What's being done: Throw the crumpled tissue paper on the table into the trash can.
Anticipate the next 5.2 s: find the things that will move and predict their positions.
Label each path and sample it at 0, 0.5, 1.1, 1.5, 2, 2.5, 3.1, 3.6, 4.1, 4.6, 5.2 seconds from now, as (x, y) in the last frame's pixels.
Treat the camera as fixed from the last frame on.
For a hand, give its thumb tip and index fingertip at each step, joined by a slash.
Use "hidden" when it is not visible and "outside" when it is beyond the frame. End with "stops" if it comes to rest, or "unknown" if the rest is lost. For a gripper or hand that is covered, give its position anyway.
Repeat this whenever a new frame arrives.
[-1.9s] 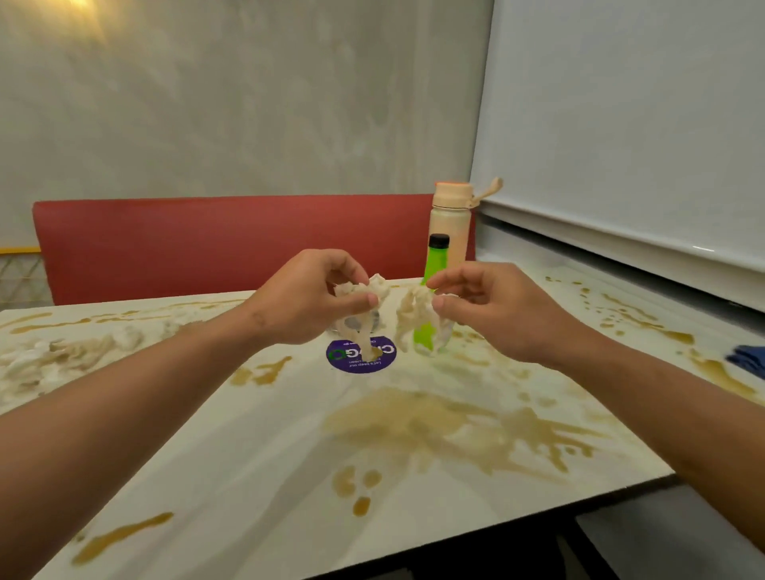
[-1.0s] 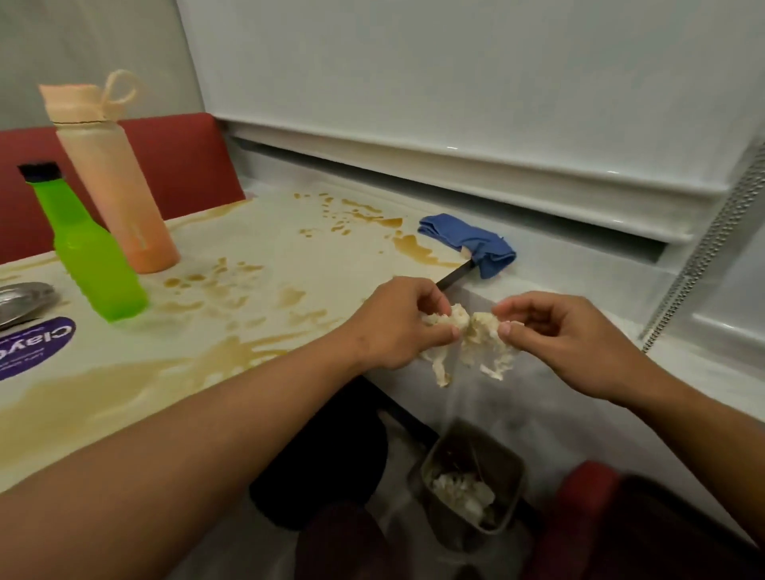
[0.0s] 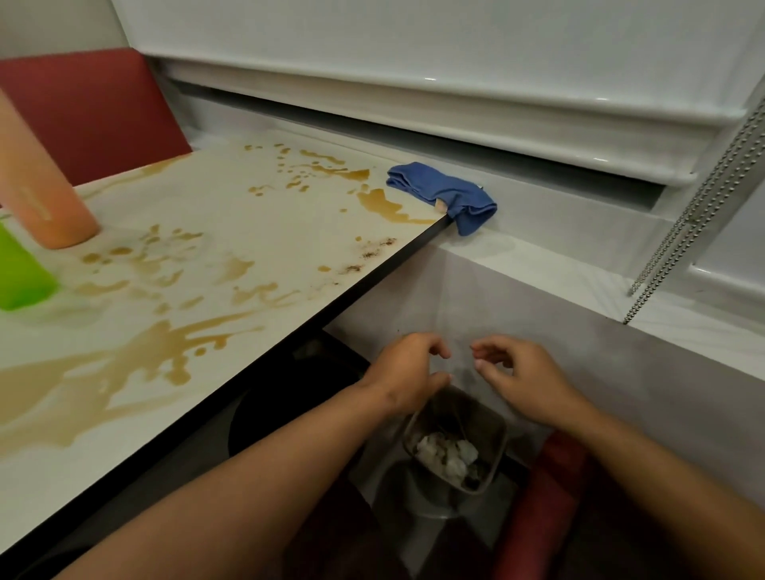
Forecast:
long twisted tissue with toothpick: hidden hidden hidden outside outside outside outside outside (111, 173) (447, 281) (464, 363)
crumpled tissue with toothpick: hidden hidden hidden hidden outside outside outside outside (225, 190) (494, 282) (487, 387)
left hand: (452, 373)/(448, 354) (247, 367)/(248, 324) outside outside outside outside outside outside (117, 87)/(123, 90) (456, 240)/(442, 236) (465, 372)/(457, 368)
right hand: (477, 363)/(469, 348) (302, 332)/(278, 298) outside outside outside outside outside outside (196, 137)/(188, 127) (491, 255)/(487, 248) (485, 382)/(486, 368)

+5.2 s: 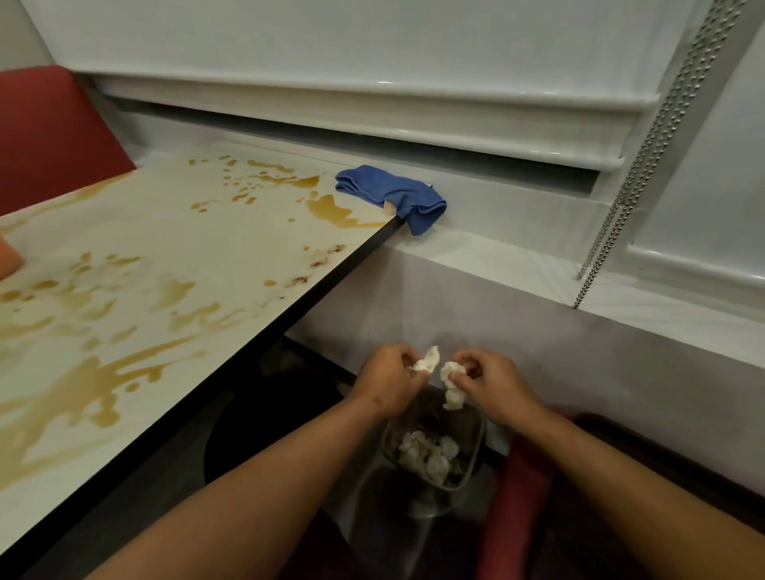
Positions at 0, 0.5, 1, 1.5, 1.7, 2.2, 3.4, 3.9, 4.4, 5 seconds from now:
small crumpled white tissue: hidden hidden hidden hidden hidden outside outside outside outside (392, 283)
long brown-stained tissue: outside outside outside outside outside outside outside outside outside (439, 273)
left hand: (428, 372)/(421, 368) (402, 368)/(389, 337) outside/(14, 351) outside outside outside outside outside outside (390, 261)/(379, 261)
right hand: (450, 378)/(450, 365) (426, 355)/(423, 332) (104, 358)/(75, 314) outside outside outside outside outside outside (458, 228)/(451, 232)

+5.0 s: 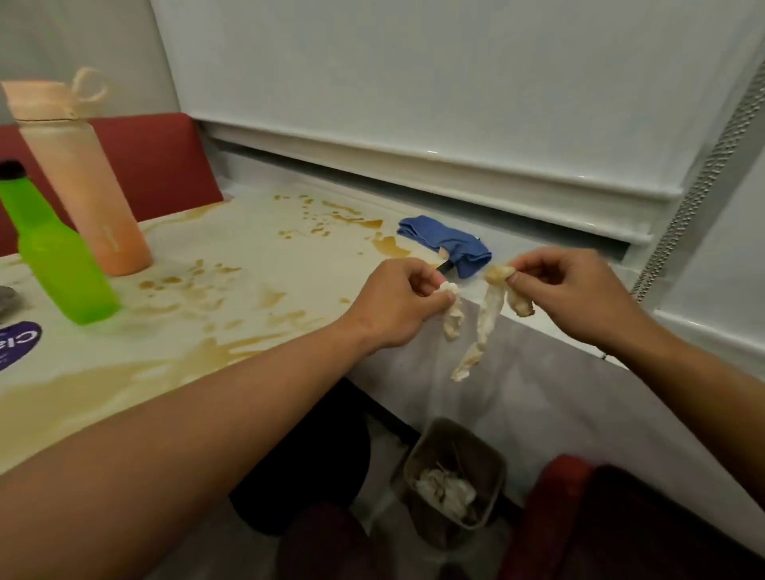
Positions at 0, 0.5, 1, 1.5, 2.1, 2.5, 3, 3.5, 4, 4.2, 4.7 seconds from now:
small crumpled white tissue: (452, 311) (457, 419) hidden hidden hidden hidden hidden hidden hidden hidden hidden
long brown-stained tissue: (490, 309) (482, 416) hidden hidden hidden hidden hidden hidden hidden hidden hidden
left hand: (452, 293)/(443, 293) (461, 406)/(456, 407) (438, 396)/(438, 389) (247, 409)/(258, 387) outside outside outside outside outside outside outside
right hand: (509, 275)/(504, 277) (495, 402)/(494, 399) (479, 374)/(475, 369) (315, 325)/(298, 315) outside outside outside outside outside outside outside

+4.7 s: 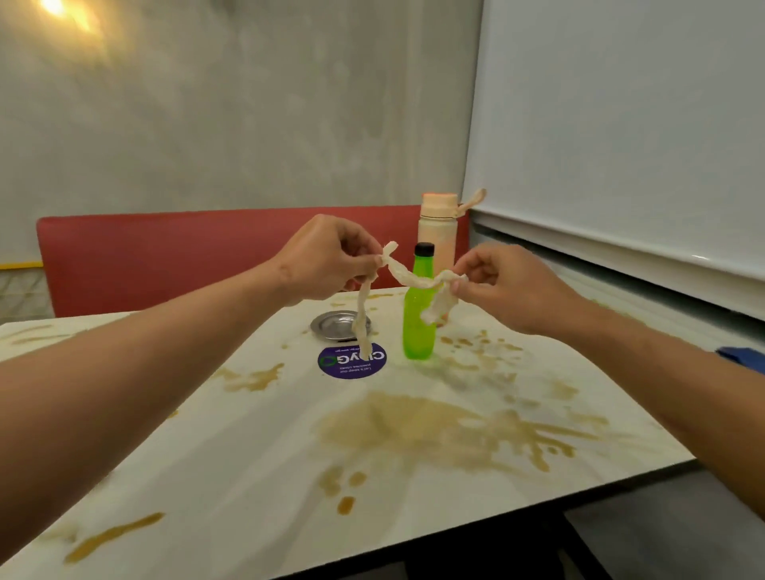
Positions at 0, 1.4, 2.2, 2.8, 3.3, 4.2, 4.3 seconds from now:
long twisted white tissue strip: (400, 274) outside hidden hidden hidden hidden hidden
small tissue wad with toothpick: hidden hidden hidden hidden (98, 354) (127, 349) (128, 350)
left hand: (382, 260)/(381, 261) outside (724, 527)/(717, 492) (277, 422)/(285, 401) (95, 369)/(100, 352) (117, 349)/(128, 339) (117, 351)/(124, 345)
right hand: (448, 282)/(452, 281) outside (756, 492)/(731, 461) (377, 403)/(367, 396) (208, 369)/(203, 365) (168, 351)/(168, 362) (172, 352)/(173, 362)

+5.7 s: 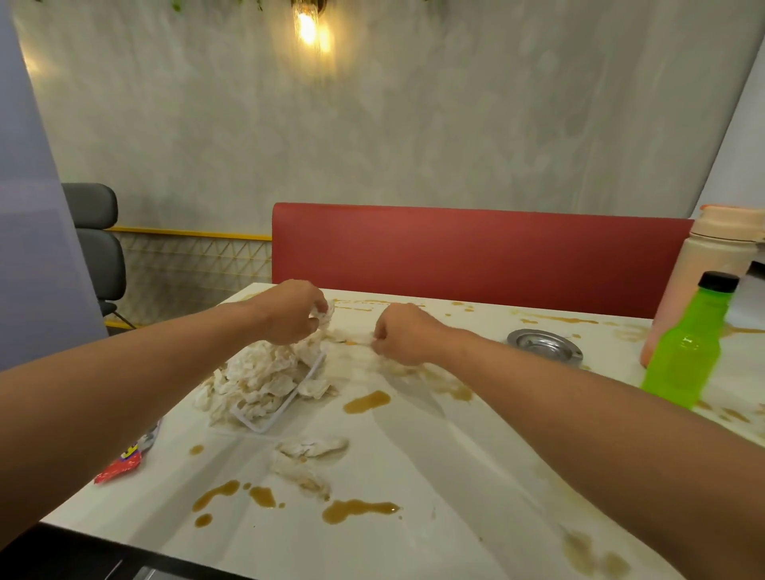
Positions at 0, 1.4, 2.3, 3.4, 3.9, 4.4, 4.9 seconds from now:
small tissue wad with toothpick: (323, 315) outside outside hidden hidden hidden hidden
crumpled white tissue scrap: (368, 342) hidden outside hidden hidden hidden hidden
thin twisted stained tissue: (302, 477) (302, 477) (302, 477) (302, 477) (304, 473) (305, 469) (318, 425)
twisted white tissue with toothpick: (311, 447) (311, 447) (311, 447) (311, 447) (311, 447) (311, 447) (343, 419)
left hand: (315, 315)/(324, 307) outside outside outside (326, 486)/(341, 436) (305, 464)/(322, 445) (317, 422)/(325, 403)

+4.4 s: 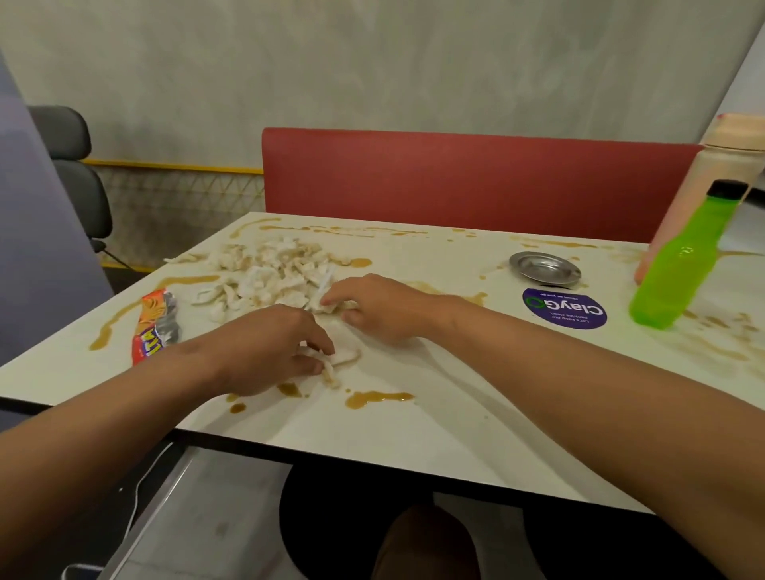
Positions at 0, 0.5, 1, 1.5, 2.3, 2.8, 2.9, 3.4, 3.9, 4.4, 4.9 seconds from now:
thin twisted stained tissue: (325, 368) (336, 330) (454, 303) (644, 321) outside outside outside hidden hidden hidden hidden
twisted white tissue with toothpick: (338, 354) (360, 323) (513, 306) (757, 315) hidden outside outside hidden hidden hidden hidden
translucent plastic straw: hidden hidden (396, 344) (445, 349) stops
left hand: (324, 363)/(339, 349) (334, 326)/(340, 311) (430, 301)/(425, 303) (593, 321)/(581, 328) outside outside outside outside outside (606, 438)/(596, 404) (375, 325)/(375, 302)
right hand: (345, 311)/(325, 303) (369, 310)/(360, 311) (516, 284)/(505, 283) (735, 274)/(723, 268) unknown

